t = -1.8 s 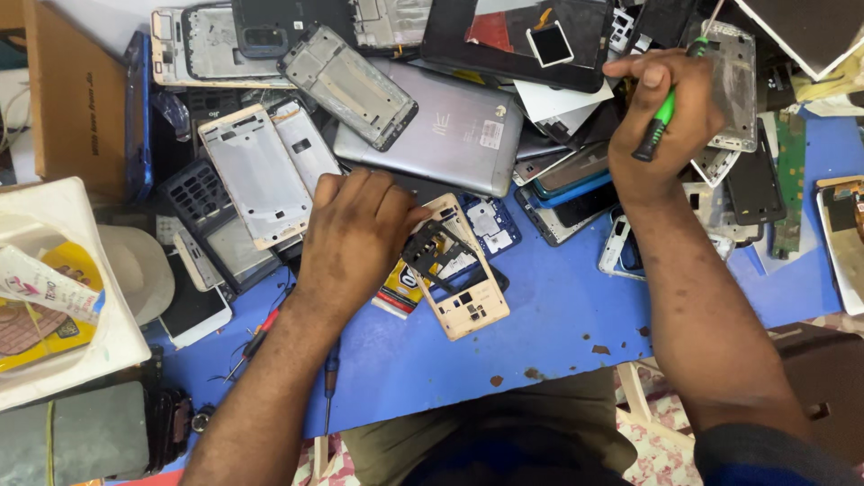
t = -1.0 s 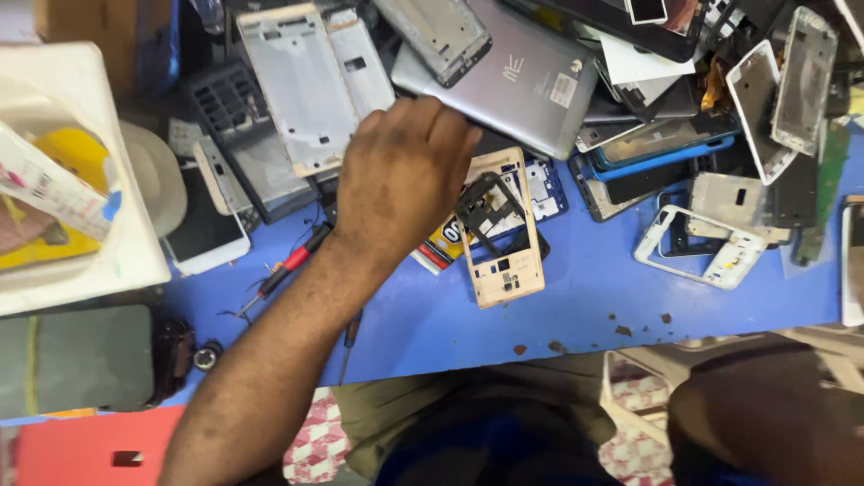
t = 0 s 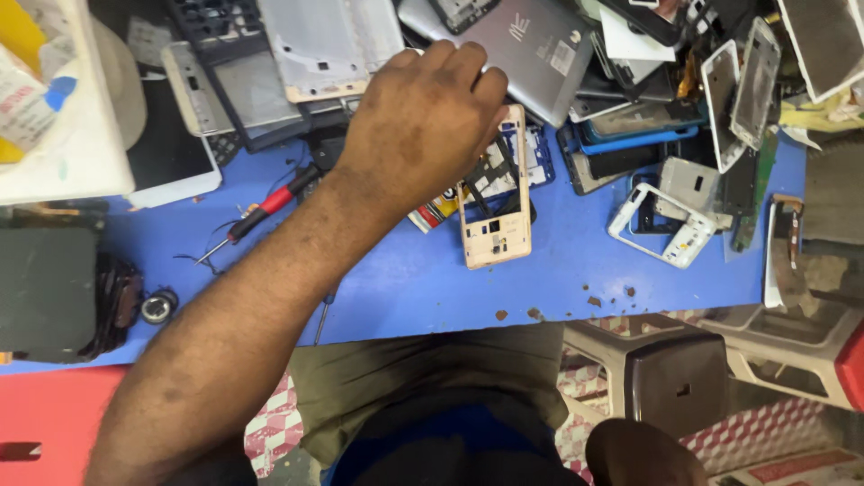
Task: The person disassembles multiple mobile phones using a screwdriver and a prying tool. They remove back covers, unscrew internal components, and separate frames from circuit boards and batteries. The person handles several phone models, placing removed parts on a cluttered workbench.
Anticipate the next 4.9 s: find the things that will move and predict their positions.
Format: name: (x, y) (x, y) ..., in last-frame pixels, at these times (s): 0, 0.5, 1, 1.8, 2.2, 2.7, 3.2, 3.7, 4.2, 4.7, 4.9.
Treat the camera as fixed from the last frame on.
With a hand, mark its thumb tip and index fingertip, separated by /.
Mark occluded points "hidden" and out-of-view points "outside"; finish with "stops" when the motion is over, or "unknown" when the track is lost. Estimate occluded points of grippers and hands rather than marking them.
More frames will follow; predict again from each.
green-handled screwdriver: hidden hidden (587, 220) (615, 247) (646, 244) (699, 269) (704, 113) (661, 124) (736, 133) (634, 179) (636, 173)
gold phone mid-frame: (494, 189) (494, 189) (510, 177) (531, 184) (529, 156) (539, 144) (530, 112) (527, 169) (517, 189) (507, 178) (512, 174)
black phone mid-frame: (493, 181) (493, 181) (493, 181) (538, 234) (569, 222) (566, 204) stops
left hand: (501, 119)/(477, 102) (505, 140)/(477, 107) (531, 146)/(517, 98) (557, 130)/(508, 99) (545, 93)/(507, 87) (527, 54)/(506, 74) (527, 91)/(539, 83) (562, 130)/(576, 93) (529, 136)/(550, 129) (533, 119)/(537, 108) (535, 115)/(545, 95)
right hand: (621, 287)/(622, 279) (611, 292)/(616, 282) (543, 220)/(557, 211) (587, 247)/(592, 237) (631, 245)/(623, 216) (635, 243)/(676, 224) (622, 108)/(664, 79) (586, 125)/(615, 93) (752, 167)/(719, 93) (591, 161)/(601, 144) (589, 149)/(607, 133)

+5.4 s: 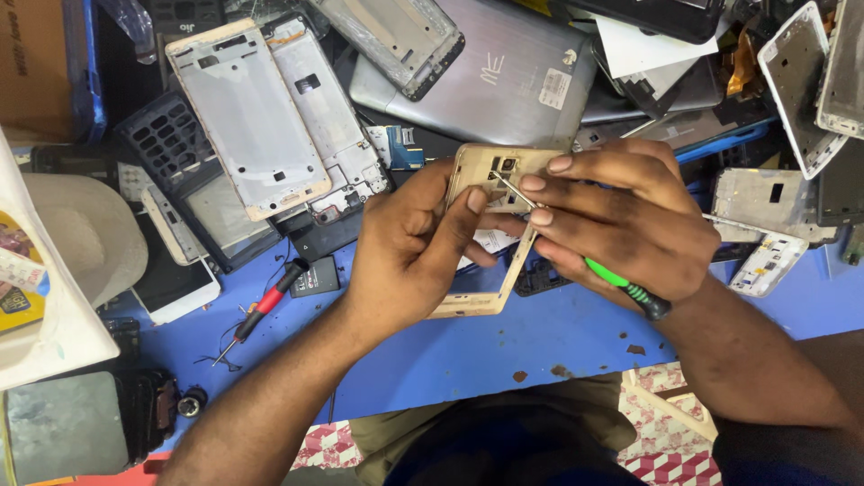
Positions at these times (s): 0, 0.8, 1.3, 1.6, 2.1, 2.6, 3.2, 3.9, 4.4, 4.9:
green-handled screwdriver: (591, 261) (586, 276) (612, 281) (616, 287) (596, 301) (611, 291) (606, 284) (595, 297) stops
gold phone mid-frame: (489, 231) (499, 247) (511, 256) (511, 256) (514, 258) (513, 266) (519, 252) (522, 255) stops
left hand: (479, 197)/(498, 163) (484, 212)/(507, 186) (496, 225)/(519, 202) (498, 226)/(518, 199) (498, 228)/(516, 198) (494, 233)/(518, 198) (503, 227)/(514, 199) (497, 238)/(494, 224) (502, 237)/(510, 209) (506, 237)/(521, 192)
right hand: (527, 244)/(545, 219) (525, 239)/(534, 224) (553, 250)/(562, 233) (551, 254)/(561, 240) (528, 250)/(536, 242) (546, 265)/(554, 244) (550, 258)/(555, 237) (531, 259)/(540, 246) (542, 272)/(544, 249) (545, 273)/(550, 249)

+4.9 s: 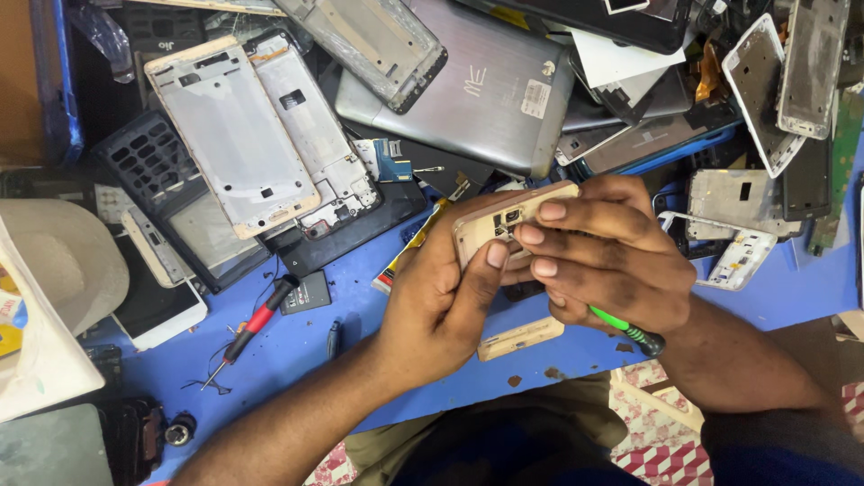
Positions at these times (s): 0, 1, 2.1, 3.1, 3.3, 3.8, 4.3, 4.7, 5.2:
green-handled screwdriver: (591, 305) (581, 305) (590, 297) (606, 292) (604, 295) (607, 303) (617, 305) (602, 291) (607, 289)
right hand: (537, 282)/(542, 259) (519, 275)/(525, 252) (535, 270)/(537, 253) (531, 273)/(538, 250) (528, 266)/(535, 250) (523, 270)/(530, 255) (540, 286)/(542, 256) (534, 266)/(540, 244) (537, 274)/(540, 248)

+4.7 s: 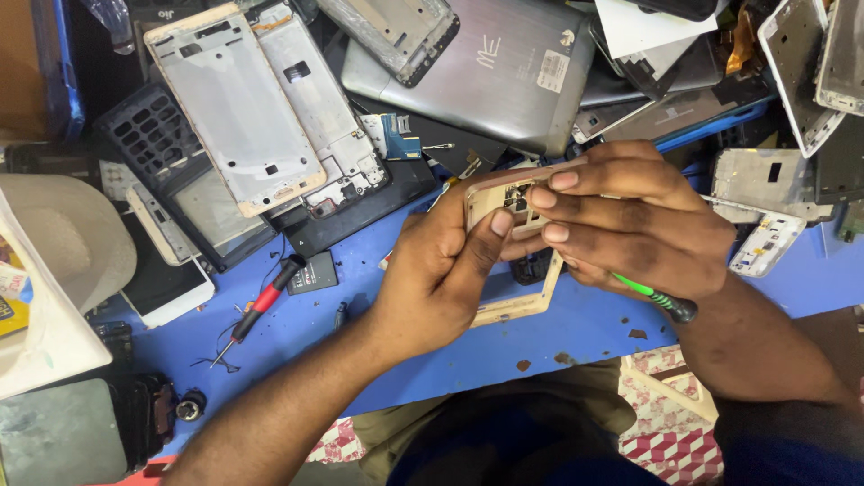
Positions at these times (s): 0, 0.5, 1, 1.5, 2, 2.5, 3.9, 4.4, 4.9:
green-handled screwdriver: (618, 275) (624, 274) (650, 289) (631, 282) (623, 282) (630, 283) (633, 262) (640, 257) (689, 269)
left hand: (502, 219)/(526, 179) (497, 218)/(526, 180) (503, 216)/(533, 181) (499, 220)/(527, 182) (495, 213)/(522, 186) (497, 216)/(529, 185) (493, 210)/(522, 188) (495, 209)/(525, 191) (493, 200)/(524, 182)
right hand: (546, 249)/(553, 225) (549, 257)/(553, 229) (555, 253)/(565, 242) (544, 241)/(550, 233) (533, 246)/(536, 238) (554, 252)/(568, 236) (542, 223)/(555, 225) (549, 232)/(562, 219) (608, 300)/(591, 233)

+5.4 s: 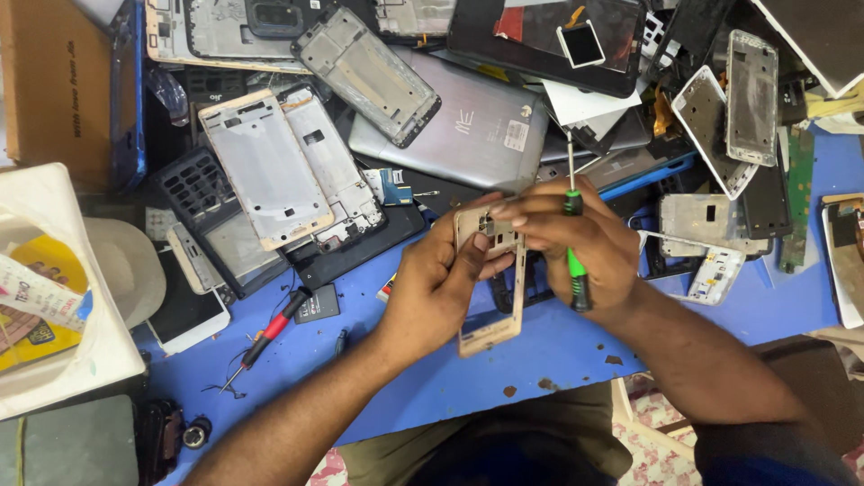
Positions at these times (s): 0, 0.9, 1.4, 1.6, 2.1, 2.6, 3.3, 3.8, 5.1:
green-handled screwdriver: (575, 232) (581, 251) (651, 179) (737, 123) (757, 127) (562, 217) (588, 257) (580, 236) (557, 246)
gold phone mid-frame: (490, 277) (488, 299) (450, 270) (445, 267) (430, 249) (456, 267) (466, 271) (368, 290) (358, 293)
left hand: (485, 238)/(500, 200) (534, 304)/(522, 203) (400, 223)/(473, 170) (395, 219)/(461, 163) (374, 204)/(440, 145) (402, 214)/(487, 180) (402, 218)/(494, 183) (369, 186)/(414, 256) (286, 199)/(373, 280)
right hand: (527, 236)/(526, 222) (506, 275)/(528, 263) (588, 151)/(601, 155) (719, 80)/(720, 72) (721, 82)/(737, 77) (518, 241)/(524, 205) (541, 242)/(547, 215) (532, 230)/(524, 210) (505, 244)/(504, 226)

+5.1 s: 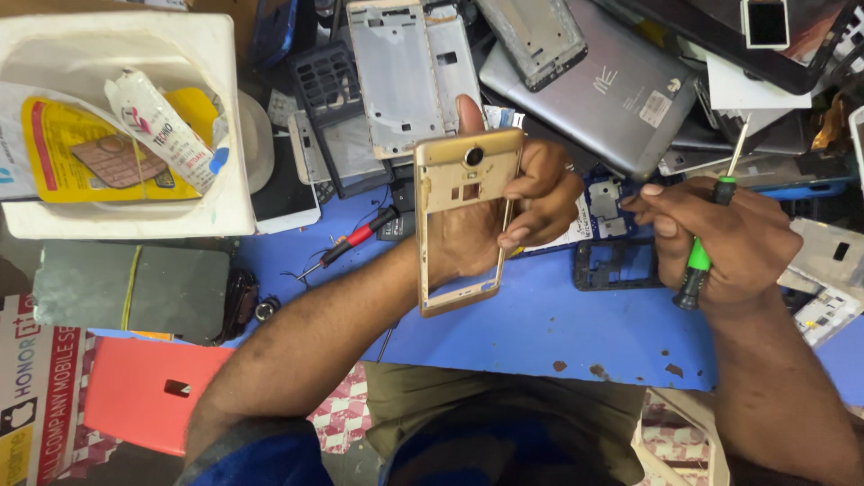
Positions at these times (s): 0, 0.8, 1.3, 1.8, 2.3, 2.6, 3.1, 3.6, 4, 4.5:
green-handled screwdriver: (710, 227) (709, 233) (701, 205) (690, 300) (760, 398) (652, 368) (779, 478) outside outside (743, 363)
gold phone mid-frame: (466, 221) (469, 215) (575, 207) (585, 223) (629, 332) (550, 346) (514, 309) stops
yellow glue tube: (537, 234) (537, 234) (537, 234) (537, 234) (537, 234) (537, 234) (537, 234) (537, 234) (589, 212) (606, 259)
left hand: (444, 100)/(497, 207) (438, 100)/(502, 195) (551, 127)/(561, 144) (535, 146)/(563, 158) (572, 156)/(546, 170) (580, 159)/(550, 159) (588, 178)/(546, 161) (591, 250)/(573, 180) (596, 227)/(623, 169) (607, 269)/(651, 246)
right hand: (650, 210)/(650, 193) (653, 209)/(649, 190) (632, 207)/(641, 160) (632, 298)/(624, 252) (713, 365)/(710, 341) (611, 344)/(610, 316) (742, 441)/(744, 409) (776, 478)/(779, 470) (785, 464)/(785, 453) (683, 331)/(718, 292)

